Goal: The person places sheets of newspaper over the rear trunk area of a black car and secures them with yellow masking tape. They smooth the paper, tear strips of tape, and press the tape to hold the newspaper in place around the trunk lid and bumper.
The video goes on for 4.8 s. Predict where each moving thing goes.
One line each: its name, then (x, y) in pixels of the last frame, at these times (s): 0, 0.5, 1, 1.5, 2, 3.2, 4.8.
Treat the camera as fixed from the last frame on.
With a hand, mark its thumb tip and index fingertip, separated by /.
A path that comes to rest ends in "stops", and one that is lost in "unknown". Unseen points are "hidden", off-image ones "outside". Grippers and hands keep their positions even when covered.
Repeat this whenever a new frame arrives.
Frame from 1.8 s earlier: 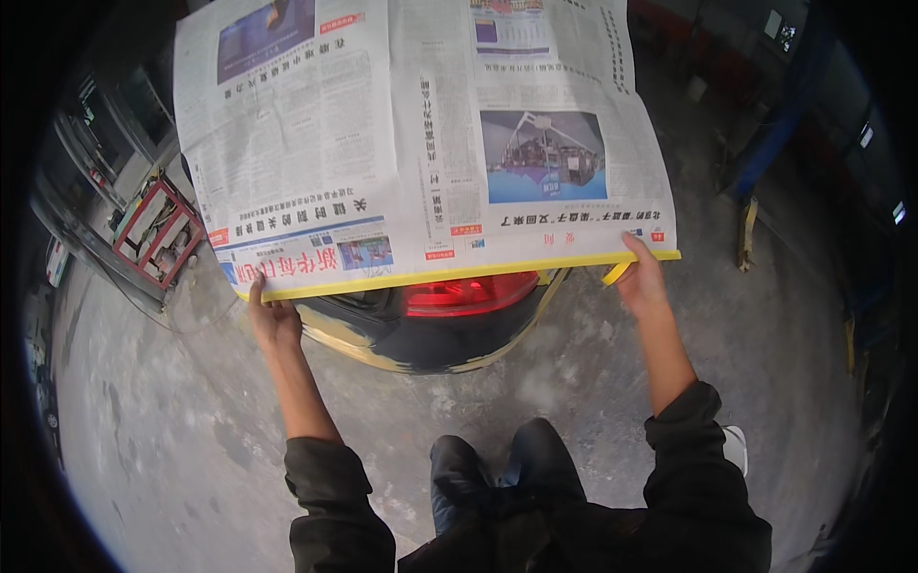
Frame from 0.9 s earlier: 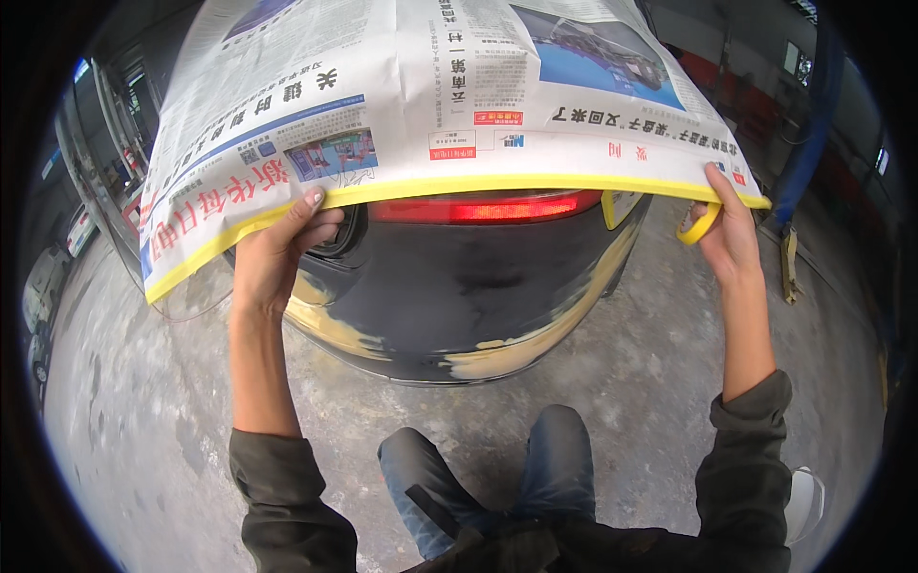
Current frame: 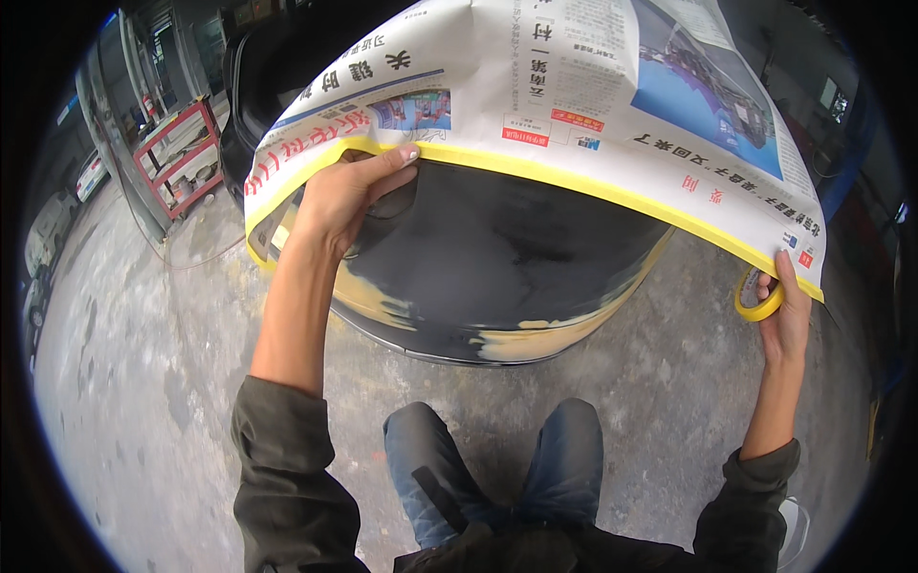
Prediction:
newspaper sheet with yellow taped edge: (538, 86) (540, 96) (529, 95) (527, 107) (526, 104) (579, 114) (619, 78)
roll of yellow masking tape: (759, 294) (763, 291) (765, 289) (759, 275) (760, 282) (733, 237) hidden
left hand: (408, 148)/(405, 138) (417, 148)/(413, 140) (413, 147)/(408, 131) (412, 157)/(395, 132) (422, 194)/(402, 223) (534, 174)/(529, 160) (679, 203)/(699, 170)
right hand: (779, 250)/(777, 240) (781, 249)/(779, 244) (781, 253)/(781, 241) (771, 232)/(771, 227) (767, 231)/(770, 224) (722, 188)/(723, 182) (705, 152)/(704, 148)

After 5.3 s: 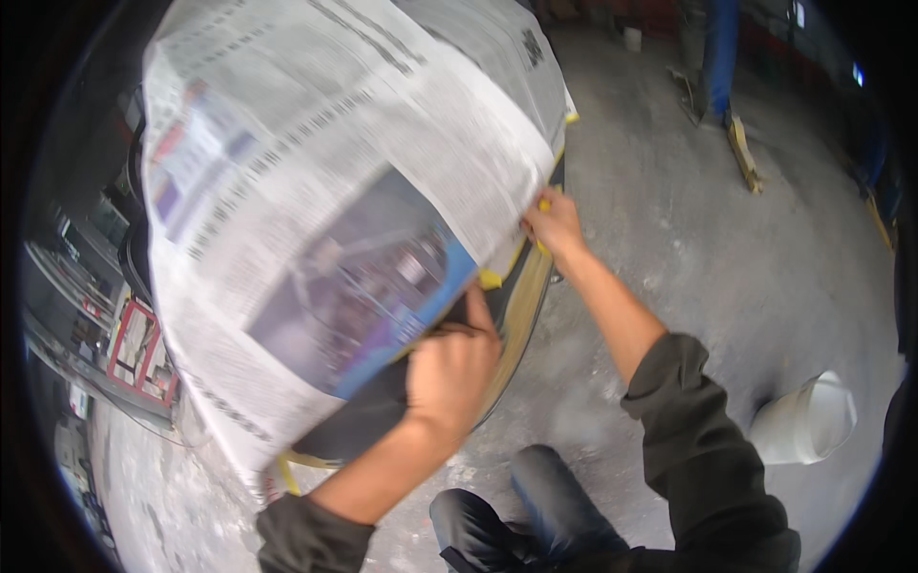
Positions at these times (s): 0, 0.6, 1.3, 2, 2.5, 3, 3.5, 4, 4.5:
newspaper sheet with yellow taped edge: (330, 215) (189, 141) (332, 190) (197, 286) (209, 318) (158, 321) (107, 338) (169, 321) (167, 324)
roll of yellow masking tape: (544, 222) outside hidden (146, 303) (221, 338) (121, 311) (84, 319) (136, 302) (140, 305)
left hand: (467, 332)/(458, 276) (390, 555)/(384, 540) (227, 425)/(235, 424) (220, 345)/(234, 353) (211, 347)/(226, 339) (222, 378)/(253, 373) (237, 394)/(272, 386) (234, 387)/(272, 386) (212, 386)/(265, 387)
right hand: (509, 204)/(517, 207) outside unknown

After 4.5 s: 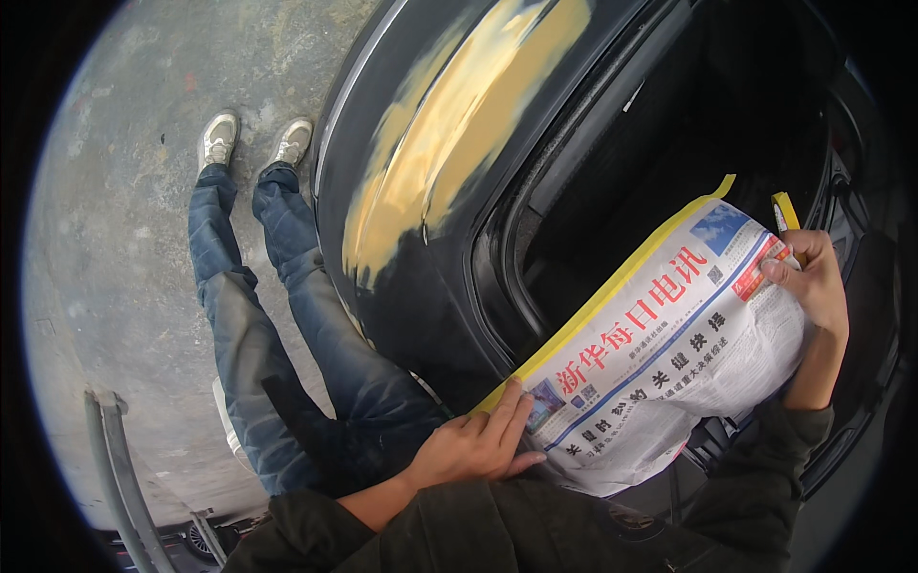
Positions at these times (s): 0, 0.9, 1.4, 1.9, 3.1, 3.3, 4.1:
roll of yellow masking tape: (785, 218) (789, 239) (787, 244) (797, 251) (787, 236) (786, 238) (798, 275)
left hand: (538, 452)/(515, 399) (542, 444)/(523, 390) (542, 444)/(522, 393) (542, 450)/(520, 397) (523, 408)/(509, 390) (529, 433)/(518, 398) (546, 430)/(531, 397)
right hand: (760, 270)/(766, 271) (764, 294)/(765, 295) (759, 303)/(767, 304) (765, 322)/(778, 317) (756, 308)/(769, 308) (758, 312)/(766, 308) (769, 368)/(782, 354)

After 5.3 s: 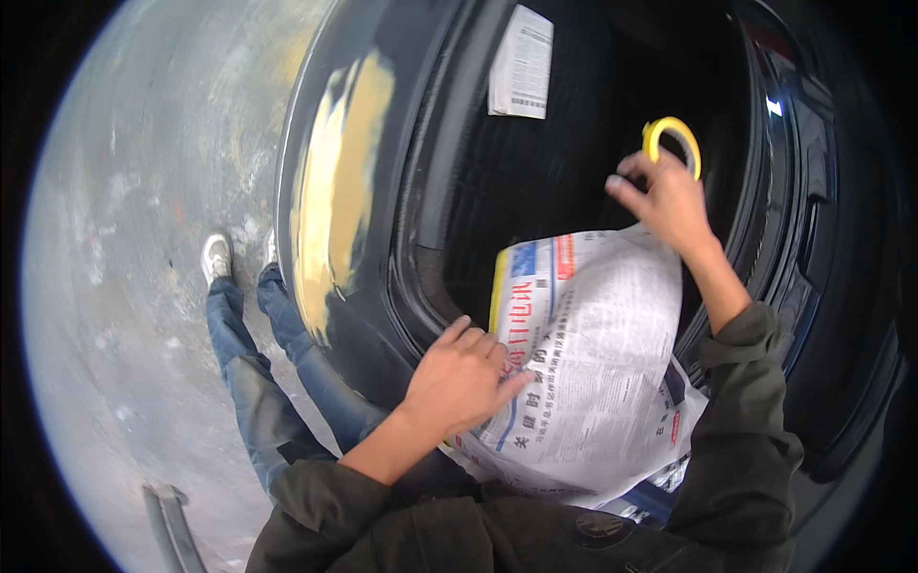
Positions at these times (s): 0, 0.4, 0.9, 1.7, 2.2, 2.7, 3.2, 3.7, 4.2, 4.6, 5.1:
newspaper sheet with yellow taped edge: (588, 358) (649, 403) (693, 489) (663, 477) (652, 453) (608, 448) (631, 459) (644, 470) (636, 448) (659, 456) (648, 445)
roll of yellow masking tape: (671, 150) (861, 410) (623, 468) (727, 418) (587, 440) (464, 401) (545, 436) (632, 391) (591, 444) (562, 425) (592, 456)
left hand: (522, 380)/(497, 353) (504, 354)/(482, 336) (603, 529)/(616, 525) (538, 477)/(550, 464) (581, 433)/(605, 418) (619, 438)/(630, 435) (629, 421)/(638, 417) (635, 483)/(635, 479) (642, 400)/(642, 393) (599, 445)/(602, 440) (594, 448)/(600, 428)
right hand: (616, 185)/(632, 174) (833, 418)/(833, 416) (614, 463)/(615, 456) (710, 435)/(712, 431) (592, 435)/(588, 435) (476, 395)/(468, 389) (552, 449)/(564, 442) (627, 417)/(633, 408) (588, 460)/(602, 457) (549, 446)/(572, 434) (582, 466)/(607, 441)

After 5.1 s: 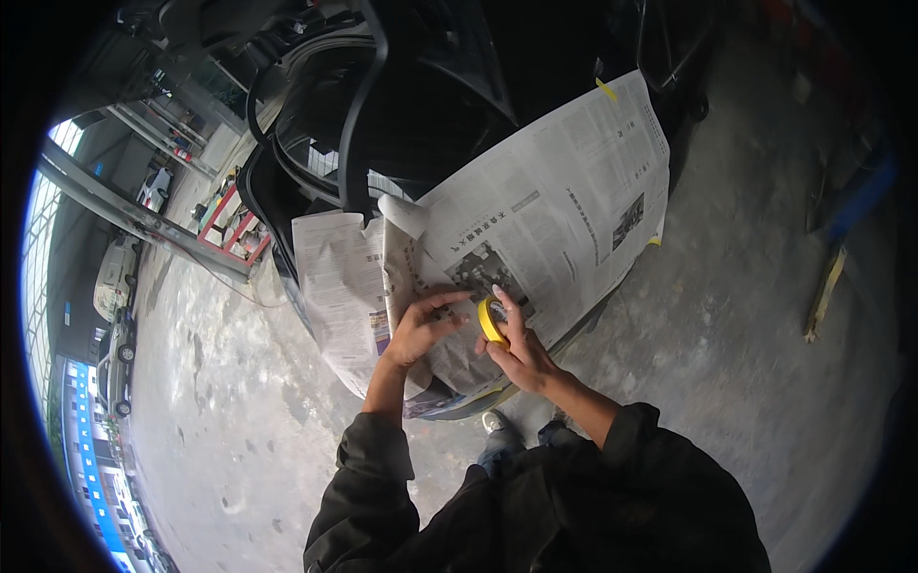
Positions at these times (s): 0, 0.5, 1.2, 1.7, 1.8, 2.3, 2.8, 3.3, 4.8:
roll of yellow masking tape: (493, 322) (485, 323) (527, 372) (521, 367) (525, 366) (519, 380) (515, 392) (511, 402) (577, 377)
left hand: (463, 322)/(467, 298) (467, 320)/(466, 314) (415, 252)/(408, 252) (419, 253)/(411, 243) (426, 252)/(415, 241) (468, 367)/(492, 333) (459, 364)/(482, 327) (477, 398)/(504, 364) (453, 437)/(451, 426)
right hand: (490, 343)/(498, 287) (480, 346)/(485, 294) (507, 343)/(505, 357) (499, 337)/(500, 353) (504, 335)/(506, 352) (512, 373)/(512, 357) (516, 367)/(517, 376) (509, 369)/(508, 370) (573, 375)/(574, 356)

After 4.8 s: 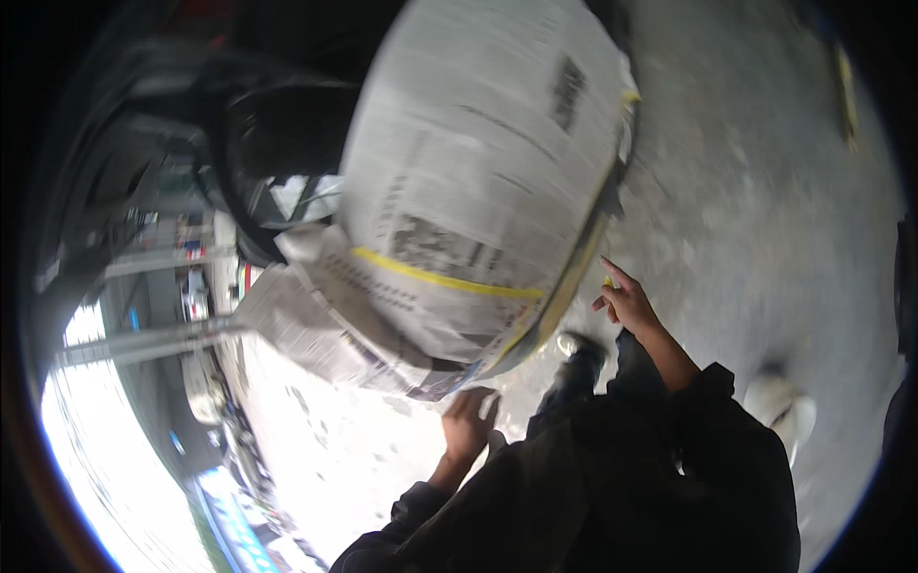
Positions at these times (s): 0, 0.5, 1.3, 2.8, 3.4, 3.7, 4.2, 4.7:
newspaper sheet with yellow taped edge: (366, 322) (351, 302) (271, 363) (255, 332) (298, 324) (305, 323) (284, 339) (284, 339)
roll of yellow masking tape: (608, 285) (371, 202) (253, 301) (253, 290) (266, 208) (263, 262) (270, 281) (260, 229)
left hand: (493, 400)/(486, 391) (431, 334)/(415, 317) (306, 361)/(320, 335) (317, 344)/(282, 306) (329, 262)/(345, 265) (325, 258)/(313, 261) (304, 288)/(302, 266) (319, 255)/(321, 256)
right hand: (602, 286)/(597, 262) (365, 230)/(354, 221) (283, 350)/(269, 333) (280, 341)/(273, 322) (305, 251)/(284, 228) (273, 276)/(258, 258) (293, 300)/(266, 278) (288, 254)/(278, 235)

